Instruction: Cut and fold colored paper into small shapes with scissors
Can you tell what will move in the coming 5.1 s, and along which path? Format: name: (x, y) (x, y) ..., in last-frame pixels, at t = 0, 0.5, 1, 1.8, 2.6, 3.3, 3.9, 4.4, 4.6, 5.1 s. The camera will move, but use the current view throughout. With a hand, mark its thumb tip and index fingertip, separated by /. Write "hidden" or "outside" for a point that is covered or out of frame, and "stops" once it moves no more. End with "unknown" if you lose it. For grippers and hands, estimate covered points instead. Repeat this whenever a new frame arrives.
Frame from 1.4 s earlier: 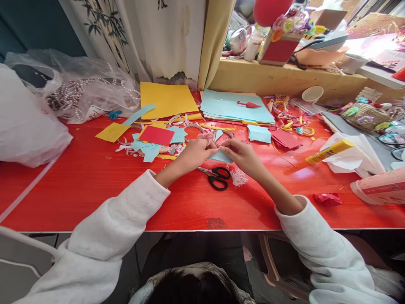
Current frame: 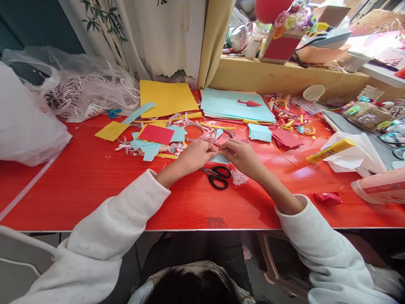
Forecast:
left hand: (215, 153)/(213, 160) (215, 155)/(205, 159) (214, 155)/(210, 160) (216, 151)/(206, 159) (216, 150)/(203, 155) (220, 146)/(204, 153) (216, 149)/(208, 155) (217, 149)/(202, 154) (217, 149)/(208, 156) (218, 150)/(203, 155)

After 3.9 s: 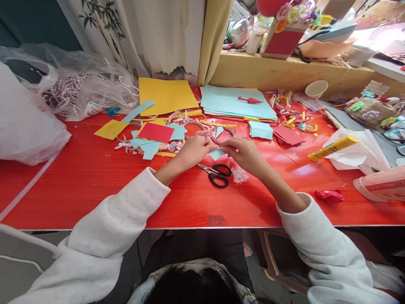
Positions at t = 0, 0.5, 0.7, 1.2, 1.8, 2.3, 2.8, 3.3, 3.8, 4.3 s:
small light blue paper piece: (216, 153) (216, 153) (215, 152) (216, 153) (217, 151) (216, 150) (216, 150) (216, 150) (218, 147) (220, 144)
left hand: (217, 146)/(208, 153) (217, 147)/(203, 152) (218, 146)/(208, 154) (219, 147)/(203, 153) (217, 149)/(210, 155) (218, 148)/(211, 155) (219, 150)/(208, 155) (220, 150)/(215, 155) (223, 146)/(213, 152) (219, 141)/(215, 147)

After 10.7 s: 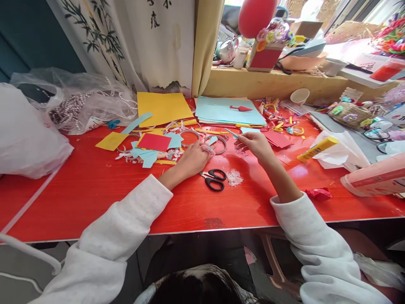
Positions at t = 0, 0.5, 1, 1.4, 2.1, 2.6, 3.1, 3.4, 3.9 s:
small light blue paper piece: (232, 133) (231, 127) (225, 133) (216, 143) (213, 148) (219, 141) (226, 139) (224, 132) (218, 138)
thin roll of tape: (216, 144) (215, 143) (216, 150) (216, 153) (215, 156) (219, 159) (218, 162) (226, 145) (217, 151)
left hand: (213, 155)/(212, 155) (210, 147)/(209, 149) (219, 148)/(212, 141) (215, 143)/(211, 145) (212, 145)/(212, 150) (215, 145)/(212, 153) (206, 129)/(202, 137) (212, 134)/(209, 135) (214, 140)/(219, 134)
right hand: (237, 136)/(236, 141) (234, 132)/(228, 138) (228, 139)/(220, 142) (222, 145)/(217, 151) (220, 149)/(219, 155) (223, 146)/(221, 154) (228, 143)/(224, 149) (229, 134)/(225, 139) (222, 139)/(218, 142)

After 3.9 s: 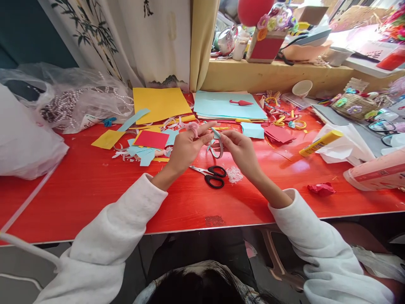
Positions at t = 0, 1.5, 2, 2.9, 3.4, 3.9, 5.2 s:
left hand: (213, 136)/(218, 129) (213, 134)/(216, 135) (211, 137)/(213, 134) (211, 136)/(217, 132) (211, 136)/(218, 132) (212, 137)/(215, 134) (219, 140)/(209, 134)

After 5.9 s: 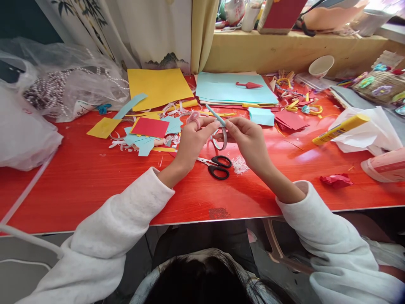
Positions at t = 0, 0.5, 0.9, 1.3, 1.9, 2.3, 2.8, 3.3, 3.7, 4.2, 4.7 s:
small light blue paper piece: (216, 116) (217, 116) (218, 125) (219, 122) (218, 125) (219, 119) (216, 117) (215, 117) (217, 116) (214, 121) (207, 117)
thin roll of tape: (219, 137) (220, 137) (216, 142) (216, 142) (216, 143) (215, 144) (213, 142) (216, 140) (216, 141) (232, 126) (231, 127)
left hand: (217, 122)/(220, 124) (201, 117)/(206, 106) (217, 114)/(216, 121) (217, 110)/(215, 118) (219, 112)/(209, 126) (221, 112)/(216, 124) (220, 114)/(216, 123) (220, 114)/(220, 122) (222, 117)/(222, 123) (218, 118)/(217, 124) (209, 117)/(207, 110)
right hand: (227, 120)/(221, 126) (227, 119)/(222, 127) (223, 125)/(216, 134) (224, 124)/(219, 135) (227, 120)/(217, 138) (226, 122)/(219, 138) (227, 118)/(215, 132) (225, 124)/(215, 133) (217, 137)/(222, 136) (235, 121)/(236, 108) (216, 173)/(212, 163)

